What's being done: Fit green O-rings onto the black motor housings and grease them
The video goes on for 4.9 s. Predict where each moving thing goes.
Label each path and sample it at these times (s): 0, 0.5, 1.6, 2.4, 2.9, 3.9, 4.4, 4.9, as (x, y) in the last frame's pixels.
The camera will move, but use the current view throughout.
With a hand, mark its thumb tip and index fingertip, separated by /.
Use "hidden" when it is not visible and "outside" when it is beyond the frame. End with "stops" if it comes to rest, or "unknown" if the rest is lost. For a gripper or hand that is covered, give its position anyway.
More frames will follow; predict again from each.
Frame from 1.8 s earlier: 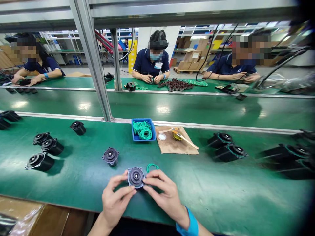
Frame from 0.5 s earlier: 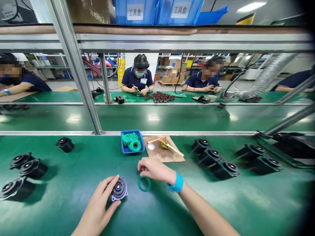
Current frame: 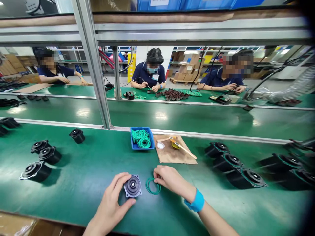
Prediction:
black motor housing: (133, 186) (133, 187) (133, 185) (275, 202) (272, 202) (267, 200) stops
black motor housing: (77, 136) (77, 136) (77, 136) (77, 136) (78, 134) (128, 182) stops
green O-ring: (152, 185) (135, 185) hidden hidden hidden hidden hidden hidden
green O-ring: hidden (154, 185) (154, 185) (154, 185) (154, 185) (150, 179) (128, 180) (129, 185)
left hand: (130, 196)/(130, 177) (131, 197)/(126, 180) (123, 200)/(132, 197) (116, 180)/(116, 166) (81, 138)/(77, 128) (126, 190)/(126, 171) (128, 192)/(123, 175) (123, 190)/(125, 188)
right hand: (156, 179)/(158, 180) (139, 176)/(139, 178) (144, 199)/(139, 196) (264, 194)/(289, 197) (187, 165)/(186, 156) (153, 172)/(153, 175) (132, 173)/(128, 171) (136, 191)/(135, 188)

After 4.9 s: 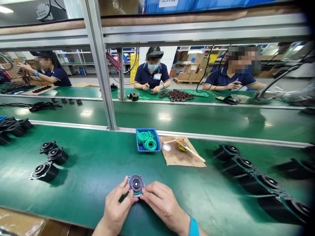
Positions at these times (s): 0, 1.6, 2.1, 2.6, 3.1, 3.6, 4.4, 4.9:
black motor housing: (136, 184) (213, 151) (216, 152) stops
black motor housing: (44, 172) (101, 175) (133, 180) (138, 181) (138, 182) (139, 181) (141, 180) (150, 182)
green O-ring: hidden hidden hidden (140, 174) (138, 180) (139, 185) (140, 182) (150, 183)
left hand: (131, 194)/(133, 193) (105, 178)/(98, 162) (130, 187)/(133, 168) (133, 192)/(132, 170) (134, 193)/(131, 183) (134, 190)/(134, 187) (138, 187)/(136, 171) (147, 189)/(147, 172)
right hand: (144, 195)/(144, 193) (209, 156)/(203, 138) (149, 142)/(150, 142) (141, 165)/(140, 167) (142, 195)/(139, 177) (146, 195)/(145, 188) (174, 173)/(172, 176) (197, 164)/(197, 168)

